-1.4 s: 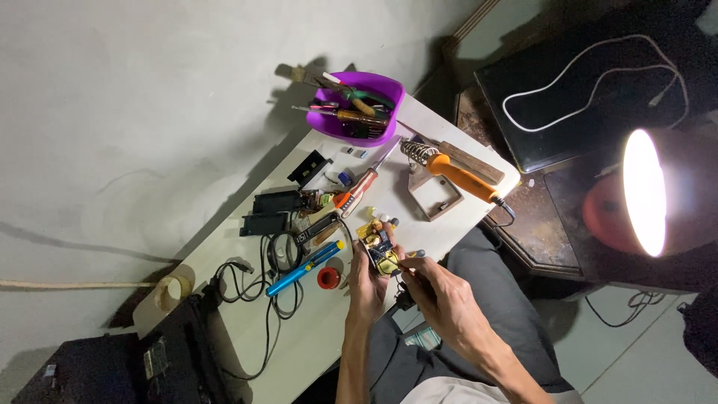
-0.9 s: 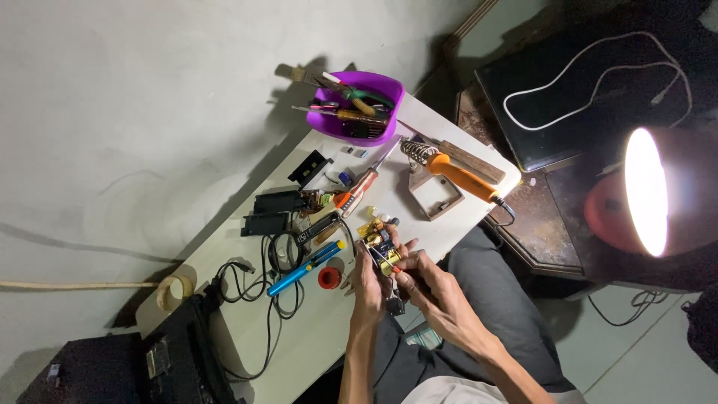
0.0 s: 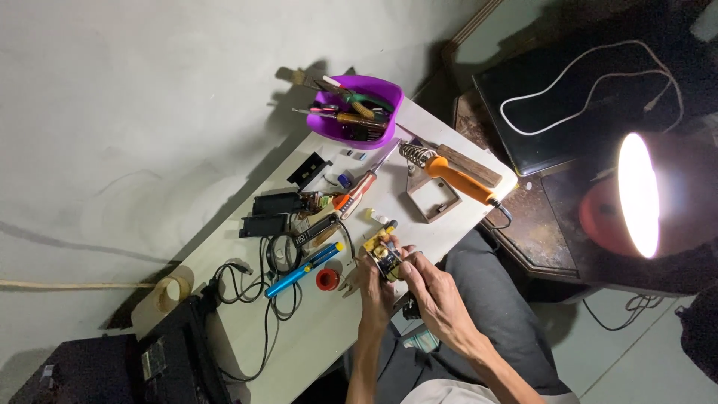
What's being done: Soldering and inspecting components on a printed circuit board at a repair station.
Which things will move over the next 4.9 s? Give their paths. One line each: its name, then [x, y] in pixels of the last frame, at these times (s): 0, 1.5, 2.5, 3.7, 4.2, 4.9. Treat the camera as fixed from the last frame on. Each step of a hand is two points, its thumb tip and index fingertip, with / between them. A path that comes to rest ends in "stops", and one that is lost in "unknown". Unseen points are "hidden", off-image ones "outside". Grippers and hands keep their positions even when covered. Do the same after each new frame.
thin red-handled screwdriver: [399, 258] hidden [405, 244] [393, 243] hidden hidden
left hand: [383, 272]/[373, 249] [372, 254]/[376, 234] [358, 256]/[370, 244] [361, 253]/[369, 243] [370, 241]/[383, 225] [369, 246]/[392, 242]
right hand: [403, 269]/[409, 285] [392, 251]/[393, 253] [397, 251]/[400, 244] [393, 252]/[409, 251] [386, 261]/[409, 249] [389, 265]/[420, 258]

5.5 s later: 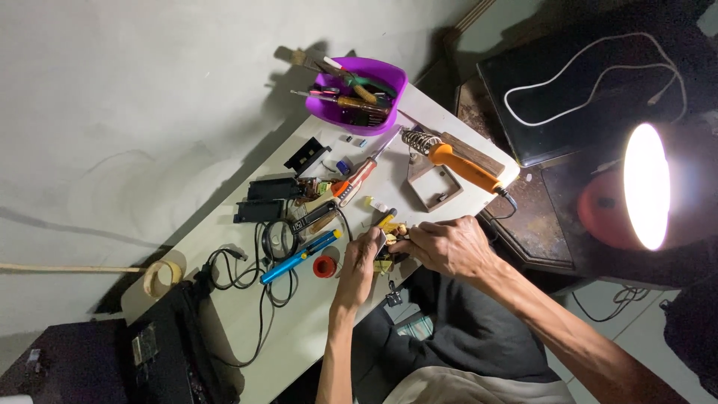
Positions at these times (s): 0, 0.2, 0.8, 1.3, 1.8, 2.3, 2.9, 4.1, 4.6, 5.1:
thin red-handled screwdriver: hidden hidden [406, 254] hidden hidden hidden [405, 231] [400, 231] hidden hidden
left hand: [377, 231]/[397, 236] [383, 232]/[397, 236] [378, 215]/[377, 220] [377, 226]/[380, 226] [380, 220]/[404, 240] [383, 220]/[403, 231] [373, 228]/[380, 228] [371, 227]/[390, 219] [371, 230]/[390, 222] [370, 230]/[361, 221]
right hand: [396, 249]/[427, 248] [394, 250]/[426, 250] [390, 265]/[420, 260] [391, 245]/[422, 238] [396, 240]/[419, 238] [395, 243]/[421, 246] [399, 240]/[423, 236] [392, 237]/[415, 240] [398, 238]/[418, 245] [394, 240]/[411, 252]

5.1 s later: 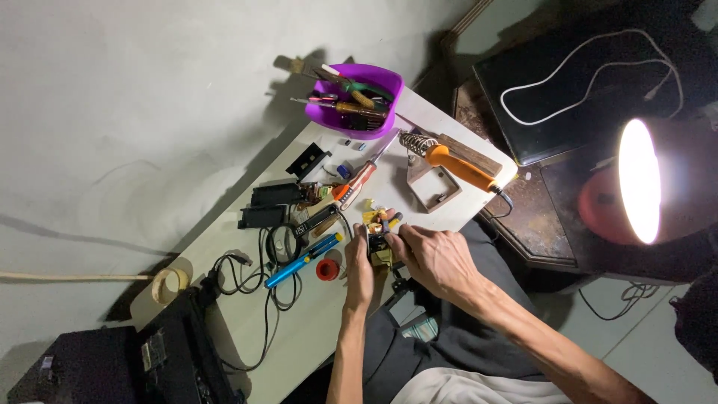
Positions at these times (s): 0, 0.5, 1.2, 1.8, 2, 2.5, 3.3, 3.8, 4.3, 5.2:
small yellow circuit board: [379, 237] [368, 242] [365, 244] [374, 249] [378, 249] [361, 252] [361, 250] [364, 252] [364, 249] [352, 252]
left hand: [368, 232]/[360, 224] [345, 241]/[376, 212] [352, 250]/[386, 237] [367, 244]/[393, 238] [371, 245]/[396, 241] [345, 252]/[372, 232] [336, 249]/[370, 228] [338, 254]/[373, 230] [344, 253]/[372, 229] [309, 253]/[347, 220]
right hand: [391, 242]/[409, 253] [375, 259]/[392, 291] [359, 260]/[388, 293] [366, 260]/[394, 298] [368, 263]/[395, 299] [364, 287]/[382, 313] [364, 272]/[379, 301] [361, 272]/[381, 303] [361, 264]/[384, 299] [359, 277]/[372, 244]

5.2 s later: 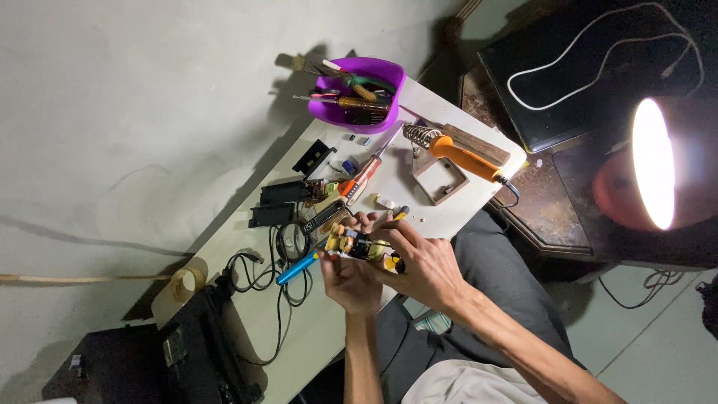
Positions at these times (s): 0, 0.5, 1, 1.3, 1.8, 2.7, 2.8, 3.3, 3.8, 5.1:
small yellow circuit board: [357, 245] [362, 241] [366, 232] [370, 228] [374, 227] [371, 230] [371, 231] [373, 232] stops
left hand: [314, 247]/[351, 213] [353, 230]/[365, 217] [355, 217]/[379, 194] [362, 213]/[379, 192] [372, 219]/[386, 204] [368, 217]/[369, 198] [370, 218]/[368, 198] [373, 220]/[376, 199] [375, 222]/[382, 203] [378, 221]/[383, 200]
right hand: [364, 269]/[376, 236] [381, 238]/[377, 227] [410, 253]/[407, 255] [395, 250]/[401, 244] [381, 253]/[402, 240] [381, 256]/[409, 245] [380, 257]/[408, 244] [390, 257]/[405, 251] [389, 260]/[411, 252] [388, 258]/[408, 247]

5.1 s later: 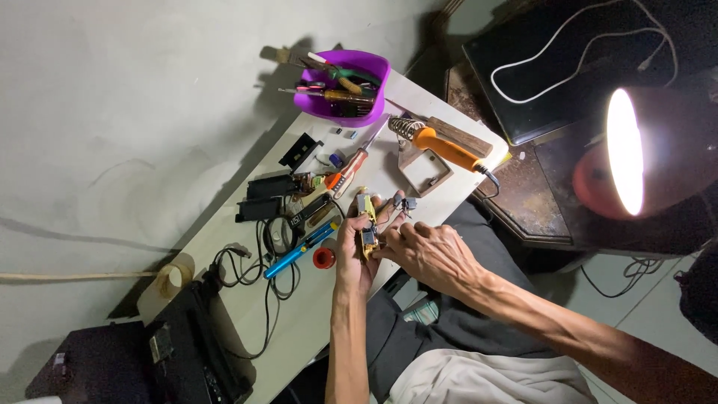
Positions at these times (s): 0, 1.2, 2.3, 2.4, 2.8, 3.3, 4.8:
right hand: [377, 252]/[397, 241] [382, 260]/[406, 260] [373, 251]/[400, 233] [372, 252]/[397, 232] [382, 257]/[401, 240] stops

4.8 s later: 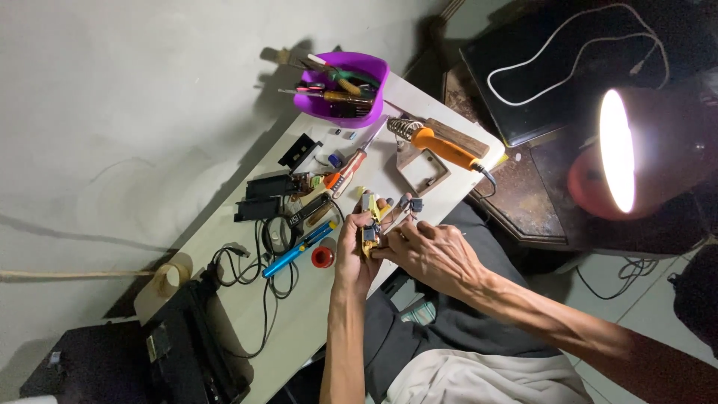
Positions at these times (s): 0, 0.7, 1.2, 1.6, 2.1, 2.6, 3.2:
small yellow circuit board: [370, 226] [372, 228] [369, 231] [367, 229] [328, 240] [303, 250] [309, 247]
thin red-handled screwdriver: hidden hidden hidden hidden [402, 243] [387, 232] [387, 232]
left hand: [370, 212]/[379, 201] [372, 217]/[375, 203] [372, 224]/[373, 210] [363, 216]/[363, 200] [321, 224]/[330, 201] [294, 242]/[309, 234] [304, 247]/[299, 220]
right hand: [376, 259]/[400, 241] [378, 259]/[402, 243] [382, 261]/[404, 247] [373, 257]/[394, 238] [400, 251]/[408, 246] [381, 251]/[366, 247] [432, 311]/[422, 307]

